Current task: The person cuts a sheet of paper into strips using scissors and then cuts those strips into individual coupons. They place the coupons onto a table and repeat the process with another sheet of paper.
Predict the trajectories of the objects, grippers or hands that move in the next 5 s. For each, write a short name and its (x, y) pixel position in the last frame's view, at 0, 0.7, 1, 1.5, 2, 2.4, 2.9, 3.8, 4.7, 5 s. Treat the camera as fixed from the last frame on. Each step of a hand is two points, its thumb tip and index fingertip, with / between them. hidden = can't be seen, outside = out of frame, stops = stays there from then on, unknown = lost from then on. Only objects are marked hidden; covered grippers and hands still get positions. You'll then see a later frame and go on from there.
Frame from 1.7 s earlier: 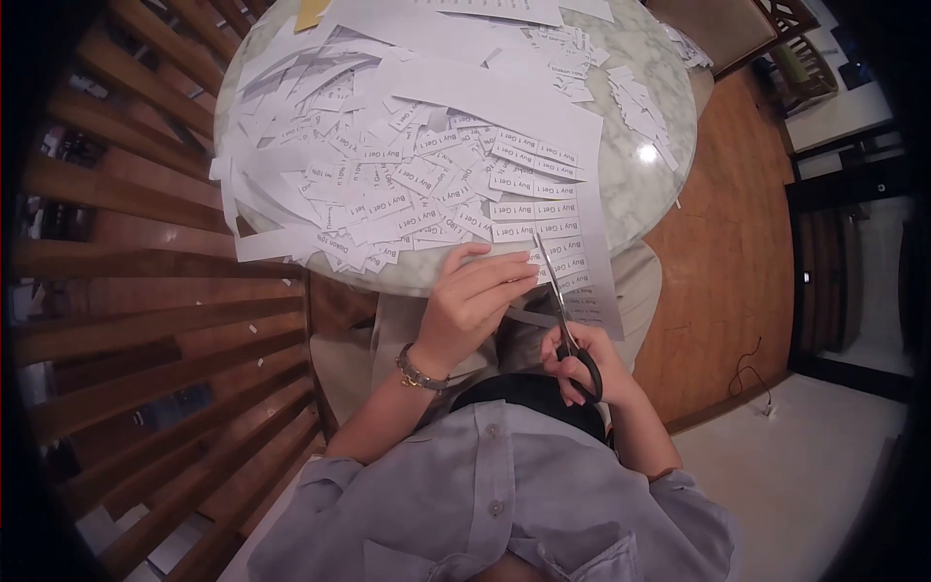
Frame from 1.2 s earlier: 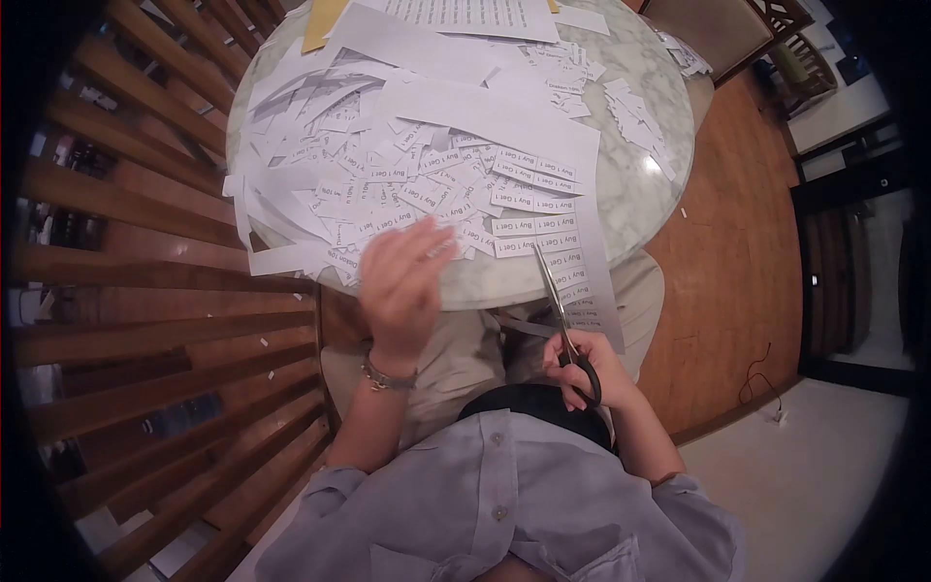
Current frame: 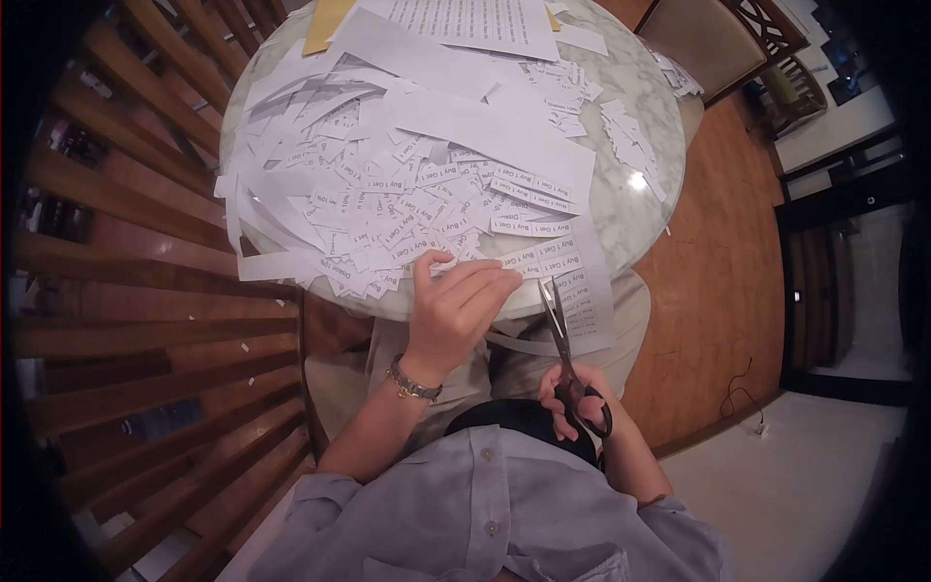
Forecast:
black-handled scissors: (566, 361) (557, 339) (557, 339) (558, 337) (558, 335) (555, 334) (565, 346) (579, 367) (574, 361) (566, 350)
small paper coupon: hidden (520, 274) (520, 275) (521, 275) (521, 275) (521, 275) (459, 237) stops
small paper coupon: hidden hidden hidden hidden hidden hidden hidden (535, 291) (531, 276) (526, 271)
right hand: (586, 405)/(544, 389) (553, 373)/(541, 366) (550, 371)/(542, 365) (550, 369)/(545, 367) (554, 364)/(543, 365) (549, 364)/(542, 365) (562, 383)/(552, 380) (584, 405)/(569, 398) (569, 400)/(563, 391) (561, 395)/(547, 377)

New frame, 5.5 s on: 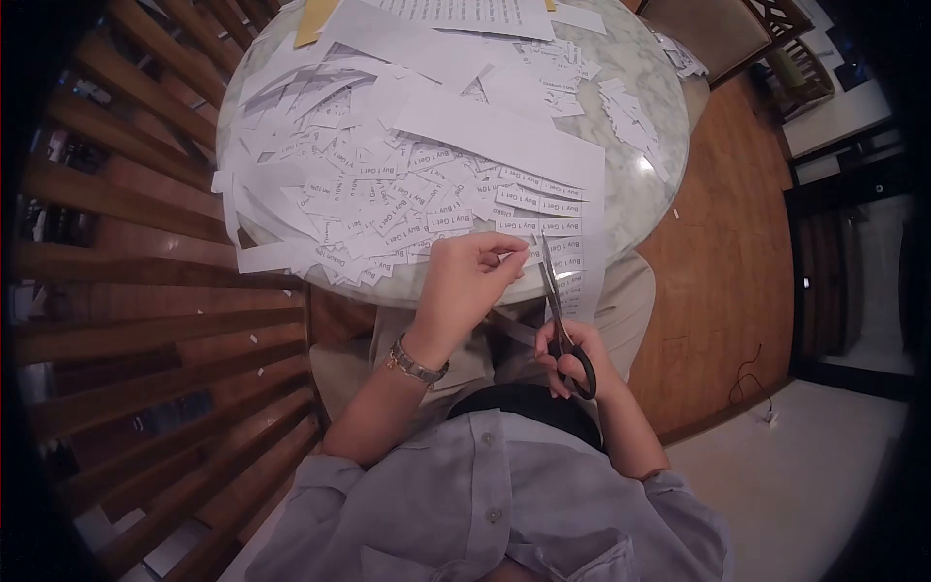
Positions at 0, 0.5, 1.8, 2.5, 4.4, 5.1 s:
black-handled scissors: (559, 320) (557, 316) (571, 330) (584, 354) (548, 313) (557, 325)
left hand: (522, 252)/(520, 243) (524, 252)/(521, 242) (520, 254)/(519, 226) (531, 300)/(528, 282) unknown
right hand: (552, 359)/(543, 349) (550, 352)/(542, 344) (585, 370)/(552, 360) (580, 393)/(572, 386) (532, 343)/(532, 341) (540, 364)/(541, 358)

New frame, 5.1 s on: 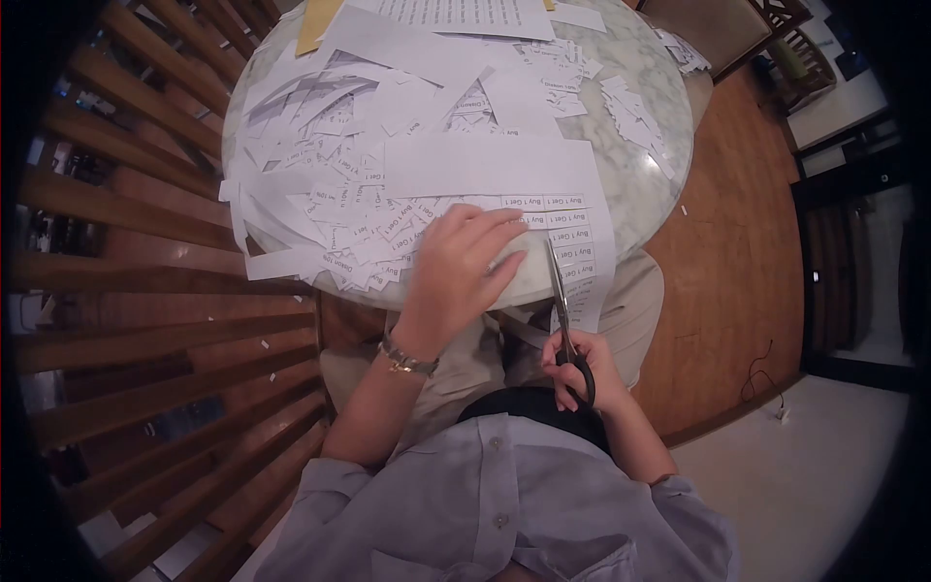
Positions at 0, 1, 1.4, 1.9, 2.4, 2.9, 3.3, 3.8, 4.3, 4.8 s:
black-handled scissors: (564, 326) (563, 292) (562, 284) (567, 284) (567, 285) (569, 286) (565, 281) (564, 283) (569, 293) (647, 271)
printed coupon sheet: (576, 226) (574, 213) stops
right hand: (547, 366)/(549, 359) (557, 315)/(545, 323) (553, 304)/(544, 317) (553, 307)/(558, 320) (551, 306)/(557, 321) (556, 304)/(558, 321) (557, 299)/(556, 319) (555, 302)/(558, 320) (554, 323)/(558, 330) (608, 277)/(608, 273)

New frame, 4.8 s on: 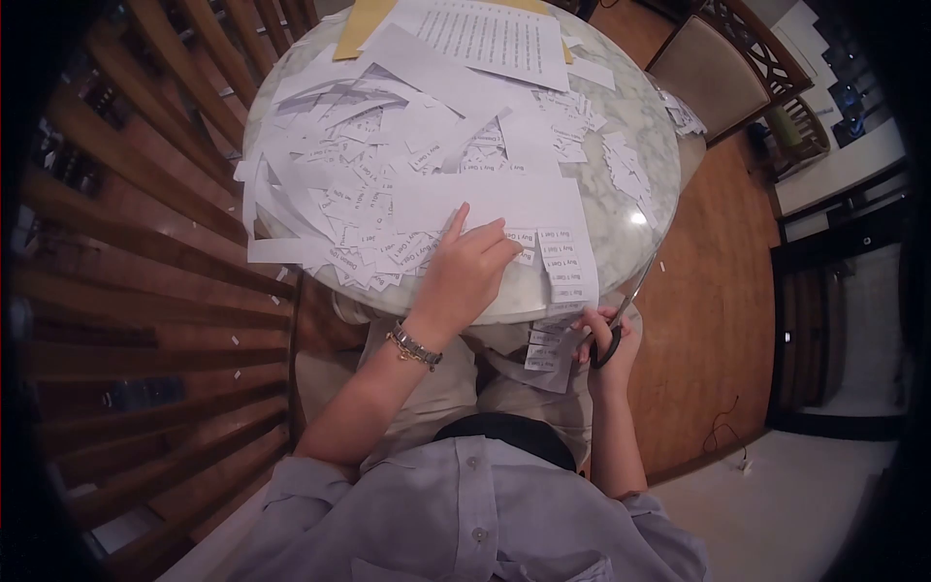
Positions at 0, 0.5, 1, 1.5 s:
black-handled scissors: (624, 306) (704, 213) (858, 208) hidden
printed coupon sheet: (563, 244) (594, 172) (729, 101) hidden
left hand: (507, 252)/(511, 248) (502, 224)/(504, 208) (497, 190)/(471, 122) (400, 177)/(428, 90)
right hand: (589, 308)/(589, 305) (674, 207)/(664, 209) (874, 188)/(813, 122) unknown

